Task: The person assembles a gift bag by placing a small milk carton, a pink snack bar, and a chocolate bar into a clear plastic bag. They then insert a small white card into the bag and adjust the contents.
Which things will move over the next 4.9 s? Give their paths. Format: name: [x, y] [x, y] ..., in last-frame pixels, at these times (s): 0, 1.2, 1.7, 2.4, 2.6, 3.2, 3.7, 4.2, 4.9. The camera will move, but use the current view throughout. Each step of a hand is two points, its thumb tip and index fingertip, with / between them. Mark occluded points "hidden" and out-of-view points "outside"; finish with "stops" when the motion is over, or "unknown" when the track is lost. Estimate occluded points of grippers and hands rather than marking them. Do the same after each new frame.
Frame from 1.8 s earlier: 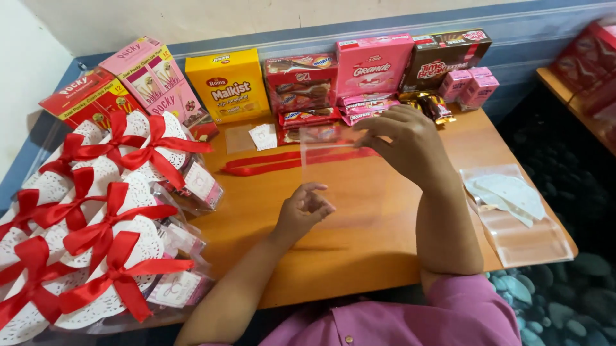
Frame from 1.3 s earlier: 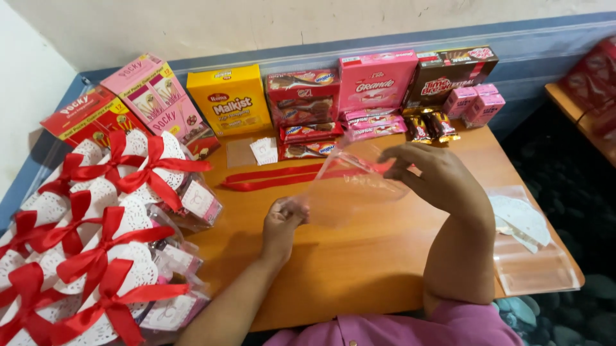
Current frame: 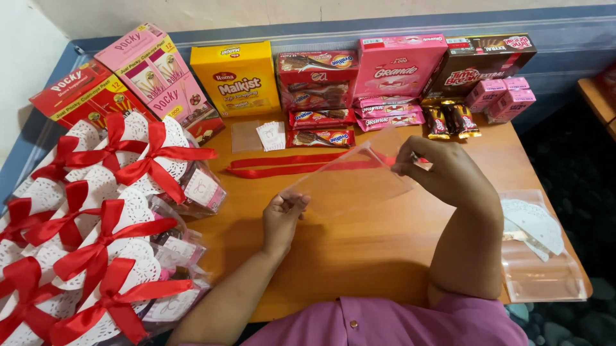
clear plastic zip bag: [348, 183] [342, 179] [338, 178] [352, 234] [350, 237] [355, 237] [348, 232] [336, 204] [373, 170]
left hand: [308, 195]/[300, 198] [310, 198]/[302, 201] [308, 197]/[300, 200] [327, 209]/[330, 192] [343, 222]/[339, 187] [331, 218]/[339, 196] [337, 208]/[342, 190] [318, 188]/[323, 176] [325, 181]/[313, 152]
right hand: [397, 171]/[401, 168] [381, 154]/[384, 151] [381, 147]/[379, 145] [350, 197]/[345, 204] [341, 203]/[343, 206] [332, 198]/[342, 209] [336, 200]/[342, 204] [335, 215]/[349, 224] [439, 176]/[418, 156]

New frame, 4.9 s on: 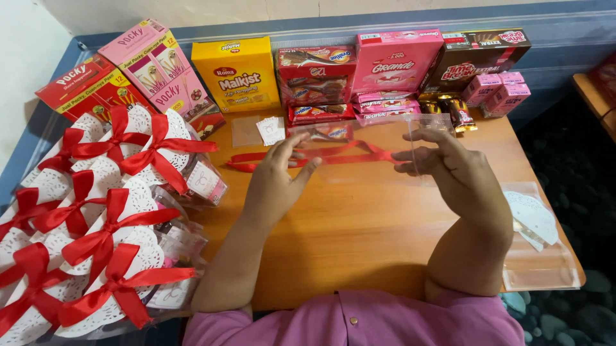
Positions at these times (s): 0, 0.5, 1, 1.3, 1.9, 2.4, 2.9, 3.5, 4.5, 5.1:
clear plastic zip bag: [366, 152] [371, 143] [363, 142] [360, 138] [365, 137] [366, 134] [370, 135] [364, 139] [383, 127] [378, 164]
left hand: [320, 163]/[308, 136] [300, 148]/[294, 134] [286, 139]/[281, 129] [284, 136]/[276, 131] [291, 140]/[286, 135] [293, 139]/[287, 139] [288, 136]/[289, 128] [277, 136]/[278, 145] [304, 148]/[300, 153] [310, 161]/[294, 142]
right hand: [430, 157]/[409, 137] [442, 146]/[420, 129] [422, 170]/[405, 128] [429, 152]/[400, 145] [433, 150]/[399, 144] [434, 146]/[403, 135] [431, 144]/[402, 133] [421, 151]/[392, 141] [452, 133]/[422, 139] [431, 164]/[409, 147]

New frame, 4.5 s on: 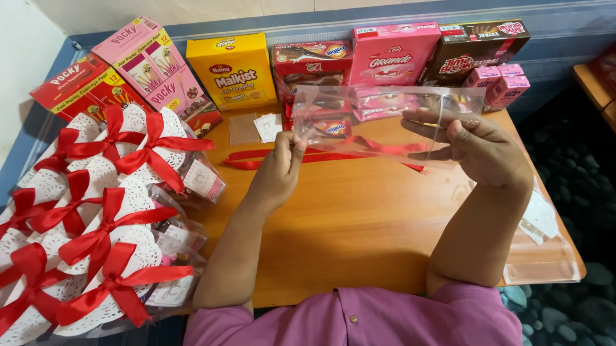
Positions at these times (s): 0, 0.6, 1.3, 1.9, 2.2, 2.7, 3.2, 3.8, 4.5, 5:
clear plastic zip bag: [380, 121] [376, 159] [351, 172] [347, 176] [343, 172] [335, 175] [338, 181] [334, 191] stops
small pink milk carton: [507, 91] [507, 91] [507, 91] [507, 91] [507, 91] [507, 91] [507, 91] [505, 108] [437, 97] [340, 146]
left hand: [302, 144]/[298, 149] [307, 156]/[291, 138] [318, 149]/[339, 145] [351, 190]/[329, 125] [357, 187]/[321, 121] [341, 180]/[321, 121] [342, 184]/[333, 131] [326, 184]/[336, 134] [296, 166]/[337, 139] [306, 175]/[333, 138]
right hand: [450, 126]/[420, 133] [430, 158]/[407, 141] [447, 135]/[423, 107] [408, 137]/[369, 93] [390, 136]/[355, 94] [416, 133]/[360, 92] [530, 95]/[536, 60] [511, 113]/[515, 97] [498, 91]/[509, 61] [374, 135]/[388, 93]

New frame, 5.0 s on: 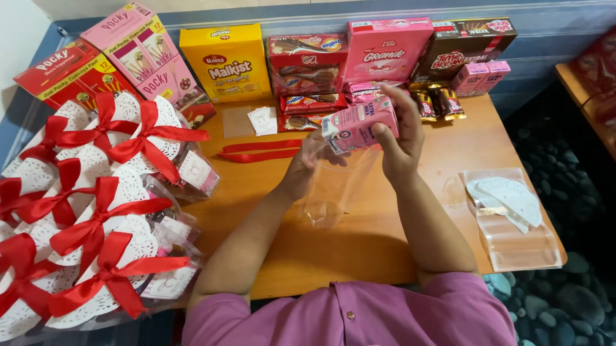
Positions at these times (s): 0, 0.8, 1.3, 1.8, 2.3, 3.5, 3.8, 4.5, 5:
clear plastic zip bag: [335, 183] [331, 180] [329, 165] [327, 157] [333, 138] [333, 149] [331, 147] stops
small pink milk carton: [361, 126] [349, 150] [343, 140] [330, 173] [332, 158] [332, 178] [334, 172] [327, 175] [331, 177]
left hand: [308, 166]/[333, 130] [344, 171]/[346, 147] [338, 160]/[331, 130] [329, 143]/[324, 125] [327, 168]/[329, 141] [317, 173]/[319, 172] [311, 169]/[318, 166] [304, 167]/[315, 175] [307, 170]/[318, 157]
right hand: [378, 125]/[391, 84] [349, 147]/[344, 123] [337, 176]/[331, 148] [326, 166]/[336, 158] [340, 139]/[343, 121] [340, 181]/[338, 181] [339, 172]/[340, 178] [341, 174]/[336, 169] [340, 174]/[340, 174]

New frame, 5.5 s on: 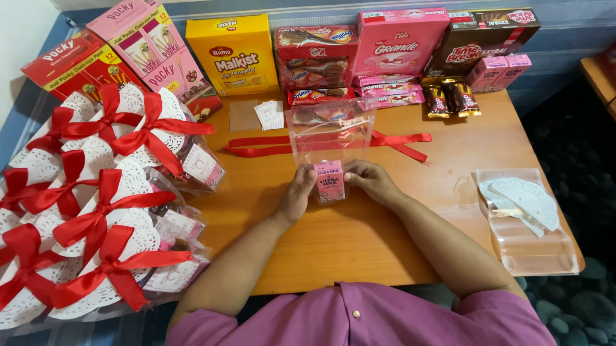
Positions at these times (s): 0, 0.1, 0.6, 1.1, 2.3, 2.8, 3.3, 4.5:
clear plastic zip bag: [331, 146] [330, 147] [331, 151] [328, 152] [325, 147] [330, 150] [337, 156] [340, 160]
pink Grande snack bar: [394, 99] [394, 99] [394, 99] [394, 99] [384, 101] [415, 83] [483, 59] [429, 101]
left hand: [312, 171]/[320, 170] [311, 169]/[320, 169] [310, 168]/[320, 165] [307, 168]/[321, 162] [306, 164]/[317, 154] [309, 167]/[319, 157] [312, 171]/[326, 164] [320, 178]/[329, 165]
right hand: [338, 177]/[342, 181] [338, 177]/[336, 177] [339, 181]/[345, 182] [378, 156]/[344, 168] [388, 108]/[389, 95] [411, 87]/[422, 75] [460, 73]/[486, 50] [428, 106]/[460, 91]

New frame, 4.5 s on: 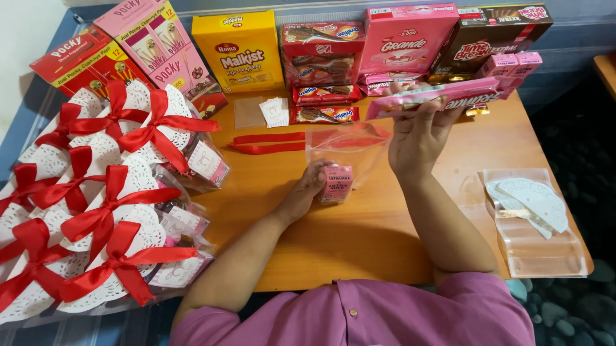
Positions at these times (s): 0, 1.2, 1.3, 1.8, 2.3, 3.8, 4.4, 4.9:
pink Grande snack bar: [435, 99] [422, 107] [422, 108] [382, 134] [355, 149] [348, 157] [344, 160] [343, 159]
left hand: [324, 176]/[332, 163] [322, 178]/[332, 166] [322, 179]/[330, 167] [323, 171]/[332, 175] [321, 177]/[327, 167] [325, 178]/[332, 166] [339, 206]/[330, 165] [342, 197]/[333, 169]
right hand: [434, 104]/[467, 88] [419, 119]/[434, 87] [407, 119]/[429, 92] [387, 131]/[384, 97] [365, 148]/[366, 140] [341, 164]/[356, 146] [341, 168]/[362, 158] [331, 167]/[351, 147]

